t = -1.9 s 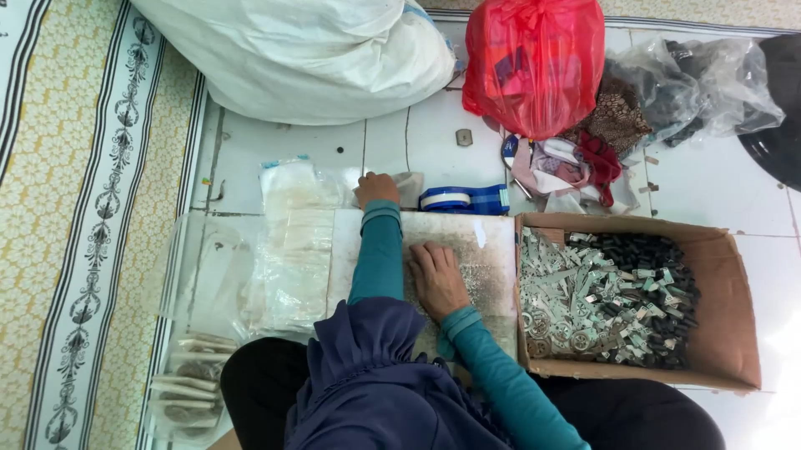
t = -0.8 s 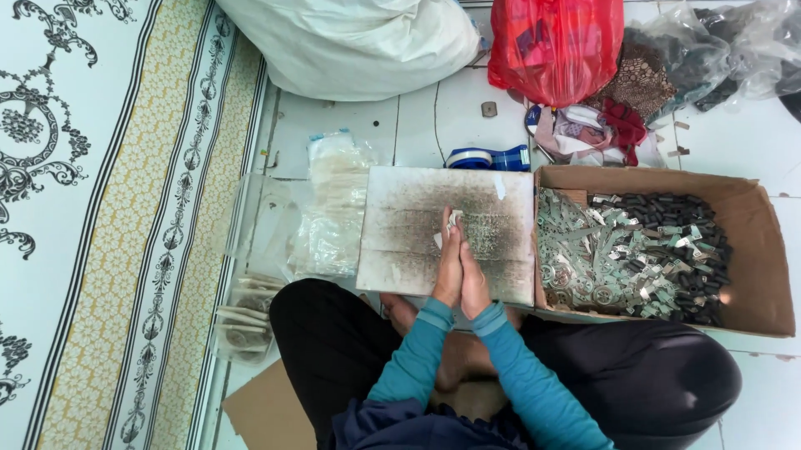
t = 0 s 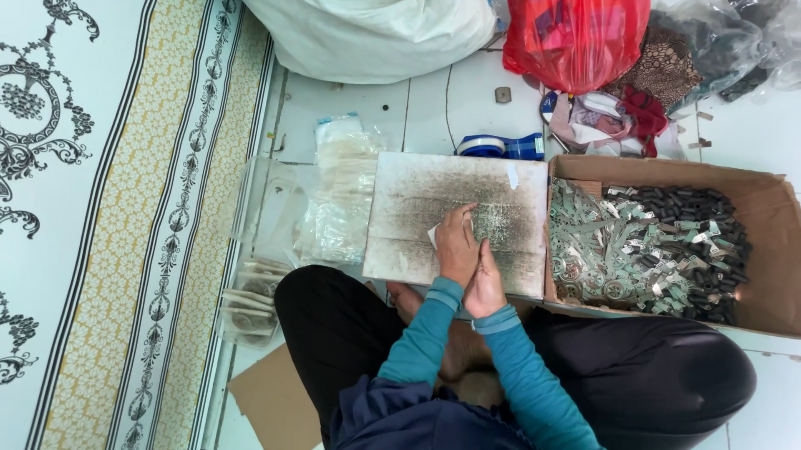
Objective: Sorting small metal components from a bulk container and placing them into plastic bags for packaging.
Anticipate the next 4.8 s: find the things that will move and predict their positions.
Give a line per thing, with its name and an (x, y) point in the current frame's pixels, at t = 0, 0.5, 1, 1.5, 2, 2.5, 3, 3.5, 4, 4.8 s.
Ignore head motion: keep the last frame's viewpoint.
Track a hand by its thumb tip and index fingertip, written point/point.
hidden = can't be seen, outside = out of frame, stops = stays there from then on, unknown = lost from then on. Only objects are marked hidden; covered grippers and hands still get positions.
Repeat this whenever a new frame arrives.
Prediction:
off-white wiping cloth: (436, 234) (456, 226) (482, 236) (467, 249) (471, 239) (422, 97) (442, 113) stops
left hand: (468, 216)/(475, 203) (464, 208)/(474, 193) (490, 276)/(483, 242) (481, 270)/(490, 262) (469, 247)/(481, 238) (432, 83)/(450, 77) (576, 175)/(601, 168) (593, 281)/(604, 275) (595, 278)/(600, 273) (585, 272)/(589, 268)
right hand: (491, 232)/(459, 226) (476, 236)/(463, 224) (472, 240)/(463, 223) (474, 245)/(472, 222) (499, 211)/(483, 212) (566, 241)/(553, 231) (643, 261)/(644, 255) (619, 280)/(617, 288) (608, 271)/(607, 281) (620, 289)/(603, 278)

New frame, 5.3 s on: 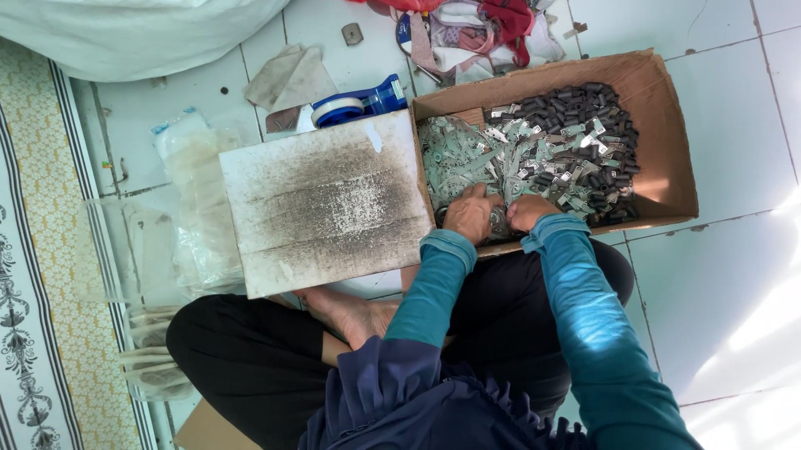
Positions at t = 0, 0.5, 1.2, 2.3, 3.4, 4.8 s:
silver spoked metal wheel: hidden hidden (433, 199) (368, 193) stops
silver spoked metal wheel: hidden hidden hidden hidden (470, 188) (368, 201)
left hand: (486, 218)/(495, 210) (482, 209)/(488, 199) (430, 206)/(433, 189) (357, 199)/(358, 185) (455, 195)/(461, 184) (465, 200)/(468, 196)
right hand: (512, 223)/(507, 221) (496, 218)/(499, 210) (440, 199)/(441, 191) (388, 185)/(387, 181) (470, 196)/(469, 192) (475, 185)/(473, 177)

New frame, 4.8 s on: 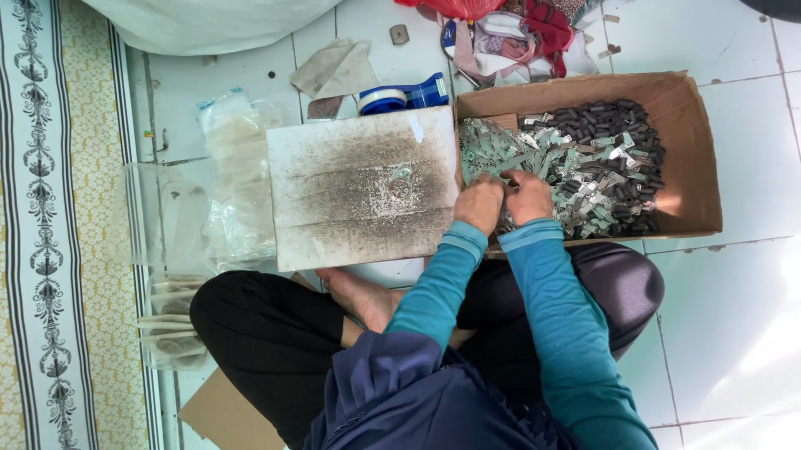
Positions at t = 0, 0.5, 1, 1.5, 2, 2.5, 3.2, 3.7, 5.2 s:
silver spoked metal wheel: hidden hidden hidden hidden hidden (477, 181) (422, 197) (400, 201) (400, 201)
left hand: (493, 196)/(495, 193) (490, 193)/(489, 181) (409, 194)/(408, 185) (408, 190)/(411, 177) (482, 201)/(485, 204) (475, 185)/(478, 174) (406, 208)/(418, 198) (491, 205)/(492, 205) (499, 225)/(512, 216)
right hand: (502, 183)/(501, 176) (498, 187)/(498, 182) (422, 189)/(416, 183) (439, 176)/(432, 163) (498, 199)/(495, 193) (481, 184)/(483, 181) (436, 199)/(429, 194) (495, 204)/(497, 197) (517, 210)/(517, 203)

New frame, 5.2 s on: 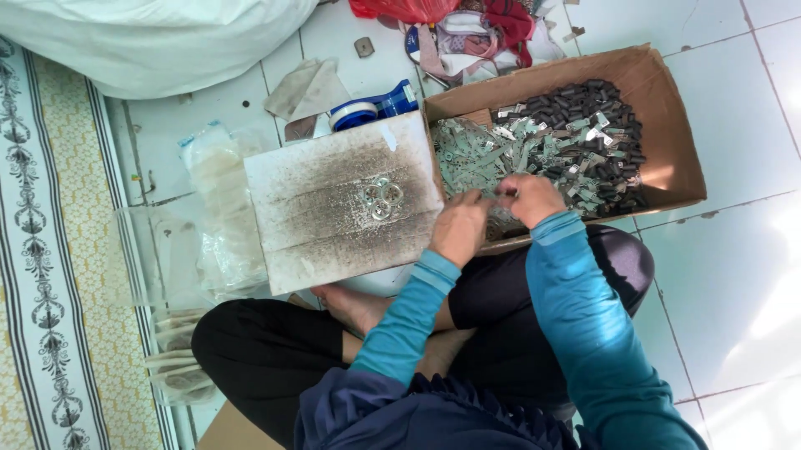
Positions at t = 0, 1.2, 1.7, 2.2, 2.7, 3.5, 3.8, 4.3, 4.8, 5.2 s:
silver spoked metal wheel: (494, 198) (404, 203) stops
silver spoked metal wheel: hidden hidden hidden hidden (484, 189) (389, 211) stops
silver spoked metal wheel: hidden hidden hidden hidden hidden hidden hidden hidden (419, 207) (391, 219)
left hand: (483, 219)/(495, 209) (396, 211)/(395, 198) (441, 202)/(447, 191) (486, 224)/(487, 229) (471, 206)/(477, 181) (381, 215)/(380, 198) (486, 213)/(496, 201) (481, 215)/(483, 217) (414, 212)/(412, 206) (385, 223)/(377, 206)
right hand: (499, 202)/(499, 195) (408, 203)/(408, 196) (456, 179)/(457, 171) (505, 218)/(502, 220) (480, 194)/(484, 188) (406, 201)/(406, 189) (491, 186)/(495, 179) (500, 209)/(497, 206) (422, 211)/(422, 202) (400, 210)/(401, 200)

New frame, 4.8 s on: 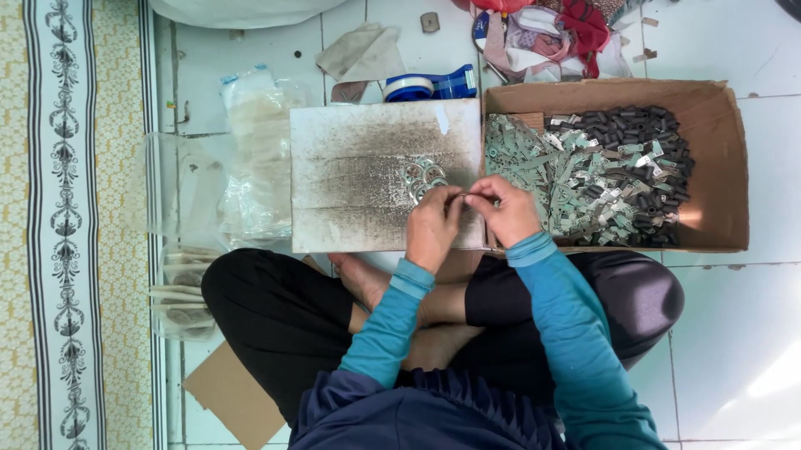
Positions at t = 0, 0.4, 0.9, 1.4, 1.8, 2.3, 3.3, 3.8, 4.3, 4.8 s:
silver spoked metal wheel: (462, 195) (430, 202) stops
rusty spoked metal wheel: hidden hidden hidden (521, 206) (523, 194) (475, 189) (441, 191) stops
silver spoked metal wheel: hidden hidden hidden hidden hidden hidden hidden hidden (521, 197) (444, 204)
left hand: (460, 199)/(459, 192) (426, 204)/(423, 185) (529, 209)/(524, 211) (515, 206)/(517, 199) (513, 199)/(510, 190) (464, 192)/(461, 189) (511, 188)/(512, 194) (508, 195)/(509, 191) (514, 197)/(522, 189) (420, 217)/(437, 208)
right hand: (465, 200)/(468, 191) (442, 194)/(446, 185) (521, 225)/(529, 220) (526, 213)/(524, 209) (535, 196)/(539, 190) (487, 189)/(491, 181) (522, 196)/(524, 189) (513, 203)/(518, 192) (519, 194)/(518, 187) (451, 206)/(450, 194)

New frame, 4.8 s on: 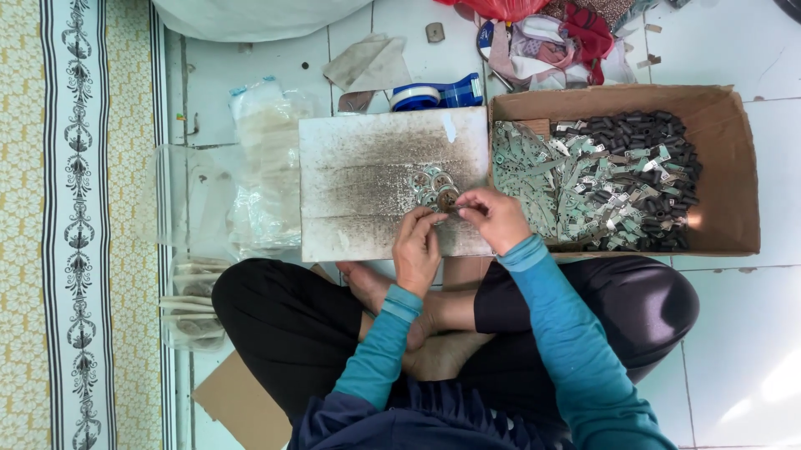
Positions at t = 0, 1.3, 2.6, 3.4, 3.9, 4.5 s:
left hand: (428, 225)/(445, 215) (515, 183)/(526, 172) (519, 162)/(533, 162) stops
right hand: (459, 213)/(457, 201) (514, 241)/(511, 233) (585, 218)/(581, 218) (549, 236)/(550, 229) (551, 243)/(555, 245) (527, 220)/(525, 214)

